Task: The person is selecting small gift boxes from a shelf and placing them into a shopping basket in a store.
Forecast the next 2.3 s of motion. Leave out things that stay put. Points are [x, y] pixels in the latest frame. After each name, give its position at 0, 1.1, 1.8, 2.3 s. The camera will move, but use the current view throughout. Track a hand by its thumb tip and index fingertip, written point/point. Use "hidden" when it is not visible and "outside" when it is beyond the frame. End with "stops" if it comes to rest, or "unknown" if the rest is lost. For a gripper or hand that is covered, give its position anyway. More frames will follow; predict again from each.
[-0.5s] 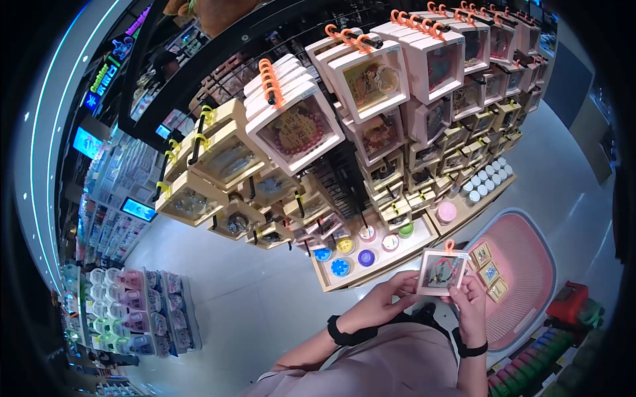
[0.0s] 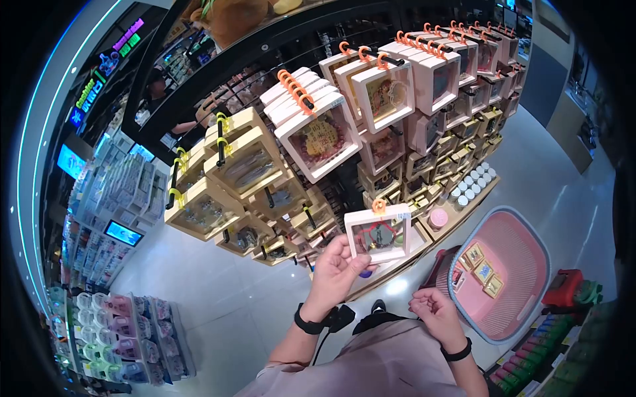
pink framed bracelet box with orange hook: [379, 235] [358, 239] [393, 240] [356, 207]
left hand: [365, 257]/[365, 238] [349, 248]/[374, 238] [372, 251]/[385, 239] [337, 225]/[344, 218]
right hand: [415, 306]/[415, 297] [429, 304]/[427, 300] unknown

